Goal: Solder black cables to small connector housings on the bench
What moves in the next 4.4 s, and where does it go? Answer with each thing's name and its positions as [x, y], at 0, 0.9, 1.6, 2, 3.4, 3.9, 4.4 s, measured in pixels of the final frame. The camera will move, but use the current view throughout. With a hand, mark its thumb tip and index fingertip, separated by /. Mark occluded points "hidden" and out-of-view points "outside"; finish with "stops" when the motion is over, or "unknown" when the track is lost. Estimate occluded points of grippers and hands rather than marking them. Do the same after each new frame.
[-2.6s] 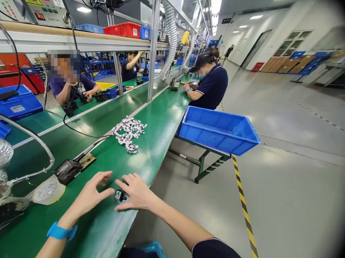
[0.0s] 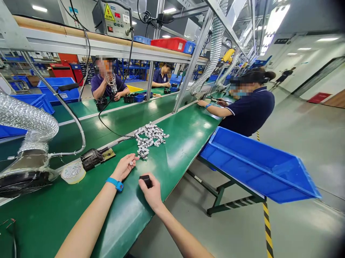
bunch of black connector housings: [146, 181] [118, 212] [122, 207] [126, 204] [141, 194] [146, 192] [149, 192]
left hand: [136, 155]/[135, 156] [111, 199]/[112, 201] [108, 199]/[112, 192] [107, 195]/[106, 190] [129, 182]/[132, 180] [140, 157]/[142, 157] [141, 161]/[142, 161]
right hand: [139, 179]/[141, 181] [121, 187]/[111, 204] [125, 184]/[116, 199] [132, 182]/[123, 194] [148, 176]/[138, 184] [155, 176]/[141, 184] [156, 176]/[146, 182]

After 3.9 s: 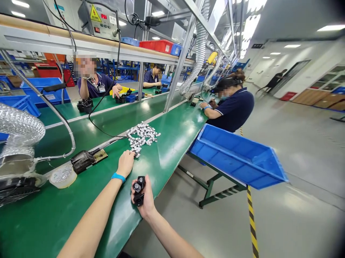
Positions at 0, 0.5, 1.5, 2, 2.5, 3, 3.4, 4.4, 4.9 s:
bunch of black connector housings: [139, 191] [141, 190] [144, 188] [126, 210] [96, 230] [82, 234] [74, 239] [62, 250] [63, 248]
small white insert: hidden hidden [130, 160] [87, 219] [62, 239] [71, 249] [64, 257] outside outside
left hand: [133, 157]/[134, 157] [134, 160]/[135, 161] [130, 164]/[132, 158] [79, 210]/[89, 215] [53, 232]/[62, 240] [71, 251]/[73, 251] outside/[68, 257] outside outside
right hand: [147, 175]/[134, 183] [148, 174]/[139, 181] [149, 173]/[142, 179] [131, 188]/[121, 200] [104, 203]/[93, 220] [92, 207]/[84, 222] [86, 211]/[73, 232] [74, 219]/[59, 243] [75, 218]/[61, 240]

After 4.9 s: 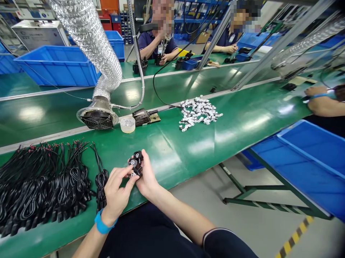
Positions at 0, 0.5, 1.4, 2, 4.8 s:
bunch of black connector housings: [136, 163] [141, 163] [125, 172] [113, 182] [104, 173]
small white insert: [133, 173] [141, 172] hidden hidden hidden
left hand: [135, 177]/[133, 168] [127, 179]/[125, 167] [66, 197]/[68, 182] [48, 202]/[51, 187] unknown
right hand: [143, 150]/[135, 159] [148, 148]/[141, 156] [119, 175]/[127, 170] [109, 185]/[117, 179] [142, 134]/[141, 135]

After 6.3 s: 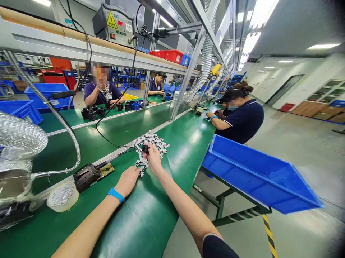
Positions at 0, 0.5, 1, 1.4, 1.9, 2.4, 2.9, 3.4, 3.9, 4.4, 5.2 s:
black connector housing: [146, 149] [138, 210] outside outside outside outside outside outside outside outside outside
left hand: [137, 175]/[139, 178] [133, 192]/[134, 194] outside outside outside outside outside outside outside outside outside
right hand: [149, 142]/[144, 146] [140, 188]/[133, 192] [96, 247]/[87, 253] outside outside outside outside outside outside outside outside

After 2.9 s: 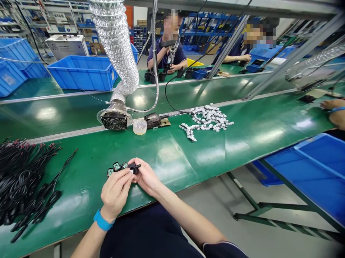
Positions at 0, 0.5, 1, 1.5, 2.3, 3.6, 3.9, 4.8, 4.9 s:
black connector housing: [133, 168] [134, 167] [137, 172] [138, 173] [141, 170] [142, 173] [145, 166] [141, 159] [141, 159]
small white insert: [132, 171] [122, 169] [133, 170] [136, 168] [142, 170] hidden hidden hidden hidden
left hand: [130, 178]/[133, 175] [121, 172]/[120, 172] [134, 173]/[133, 169] [136, 169]/[134, 173] [136, 171]/[137, 168] [140, 184]/[144, 175] [126, 177]/[121, 161] [114, 159]/[111, 146] [93, 151]/[87, 146]
right hand: [136, 159]/[130, 165] [134, 157]/[129, 165] [135, 162]/[135, 170] [136, 165]/[135, 176] [137, 161]/[138, 172] [140, 162]/[139, 173] [145, 155]/[144, 164] [143, 154]/[143, 147] [152, 138]/[152, 134]

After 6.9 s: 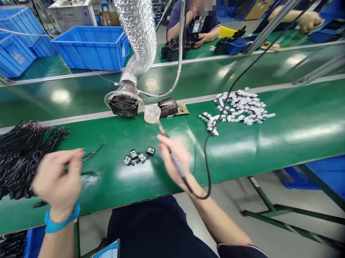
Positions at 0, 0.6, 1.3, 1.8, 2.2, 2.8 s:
bundled black cable: [46, 199] [63, 197] [67, 194] stops
soldering iron: [174, 158] [130, 166] [163, 172] [159, 164] stops
left hand: [83, 156]/[83, 151] [118, 169]/[120, 168] [120, 169]/[120, 171] [122, 171]/[122, 173] stops
right hand: [164, 146]/[157, 137] [127, 168]/[120, 155] [155, 166]/[147, 165] [148, 162]/[141, 166] [146, 161]/[140, 166] [144, 162]/[139, 167]

